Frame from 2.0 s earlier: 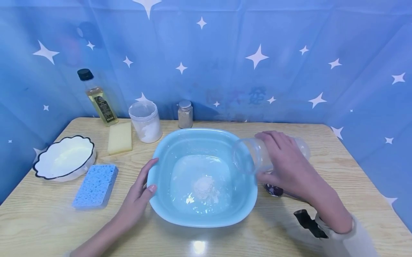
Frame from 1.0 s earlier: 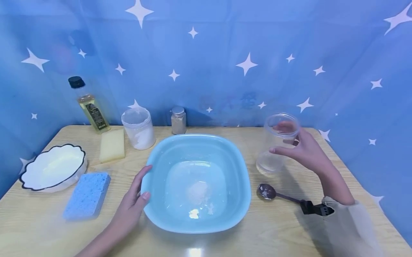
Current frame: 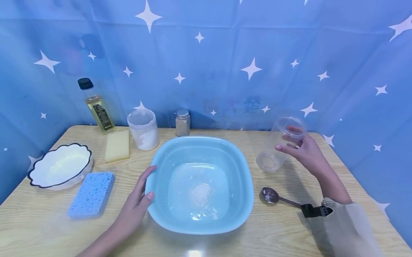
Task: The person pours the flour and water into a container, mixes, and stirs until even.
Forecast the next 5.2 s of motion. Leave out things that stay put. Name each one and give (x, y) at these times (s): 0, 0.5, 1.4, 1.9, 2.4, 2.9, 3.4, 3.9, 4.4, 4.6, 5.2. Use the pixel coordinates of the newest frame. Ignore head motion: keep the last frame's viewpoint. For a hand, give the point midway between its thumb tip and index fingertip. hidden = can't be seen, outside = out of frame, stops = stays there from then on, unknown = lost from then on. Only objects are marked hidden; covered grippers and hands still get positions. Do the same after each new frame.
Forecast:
tall clear plastic cup: (281, 144) (281, 144) (276, 143) (261, 149) (263, 142) (264, 139) (264, 139) (285, 135) (286, 140) (286, 140) (284, 142)
right hand: (288, 136) (302, 159) (283, 143) (270, 147) (264, 145) (262, 145) (278, 140) (291, 139) (293, 140) (294, 140) (292, 143)

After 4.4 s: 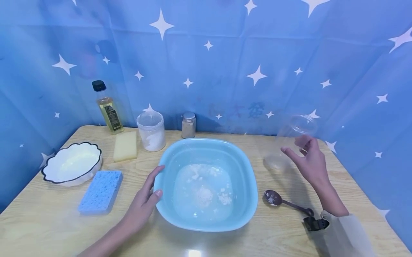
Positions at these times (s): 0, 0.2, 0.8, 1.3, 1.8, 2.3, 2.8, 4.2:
dark brown spoon: (285, 202) (285, 202) (285, 202) (285, 202) (285, 202) (287, 199) (289, 172) (210, 159)
right hand: (297, 144) (297, 144) (295, 147) (312, 177) (305, 212) (308, 211) (310, 187) (224, 153)

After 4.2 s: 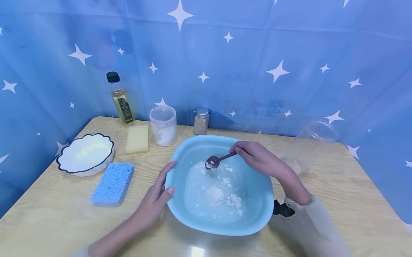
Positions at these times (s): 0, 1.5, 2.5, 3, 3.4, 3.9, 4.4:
dark brown spoon: (223, 158) (235, 157) (233, 157) (246, 182) (246, 188) (234, 163) (213, 184)
right hand: (238, 152) (251, 149) (249, 149) (262, 167) (258, 171) (248, 155) (228, 173)

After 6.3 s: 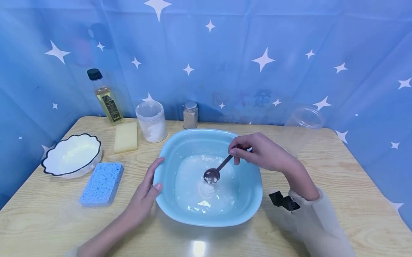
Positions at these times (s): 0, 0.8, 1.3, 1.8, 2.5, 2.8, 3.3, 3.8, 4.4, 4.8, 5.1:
dark brown spoon: (221, 166) (235, 168) (222, 188) (221, 168) (234, 169) (230, 188) (222, 169) (224, 156) (237, 182) (223, 180) (224, 167)
right hand: (236, 154) (244, 161) (237, 171) (238, 157) (245, 161) (244, 169) (239, 156) (243, 147) (247, 166) (241, 163) (242, 156)

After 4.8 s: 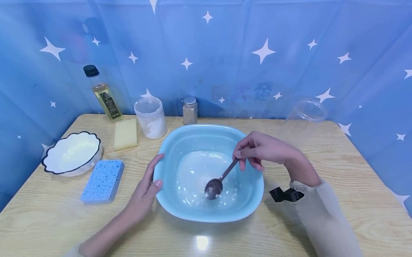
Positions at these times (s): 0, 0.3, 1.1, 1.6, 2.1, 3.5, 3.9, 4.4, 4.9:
dark brown spoon: (223, 176) (224, 163) (230, 164) (221, 177) (217, 170) (231, 172) (214, 171) (221, 160) (230, 163)
right hand: (241, 159) (243, 151) (247, 149) (236, 162) (233, 156) (246, 156) (232, 157) (238, 148) (247, 148)

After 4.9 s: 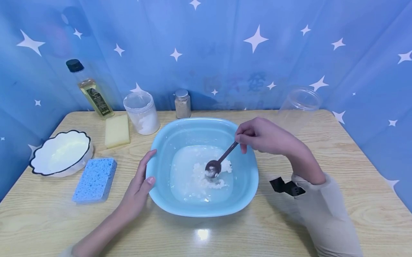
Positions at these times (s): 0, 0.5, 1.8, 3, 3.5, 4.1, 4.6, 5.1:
dark brown spoon: (223, 157) (205, 169) (215, 166) (224, 162) (221, 155) (211, 157) (218, 156) (219, 148)
right hand: (241, 142) (221, 154) (229, 150) (238, 146) (239, 140) (229, 139) (237, 140) (240, 135)

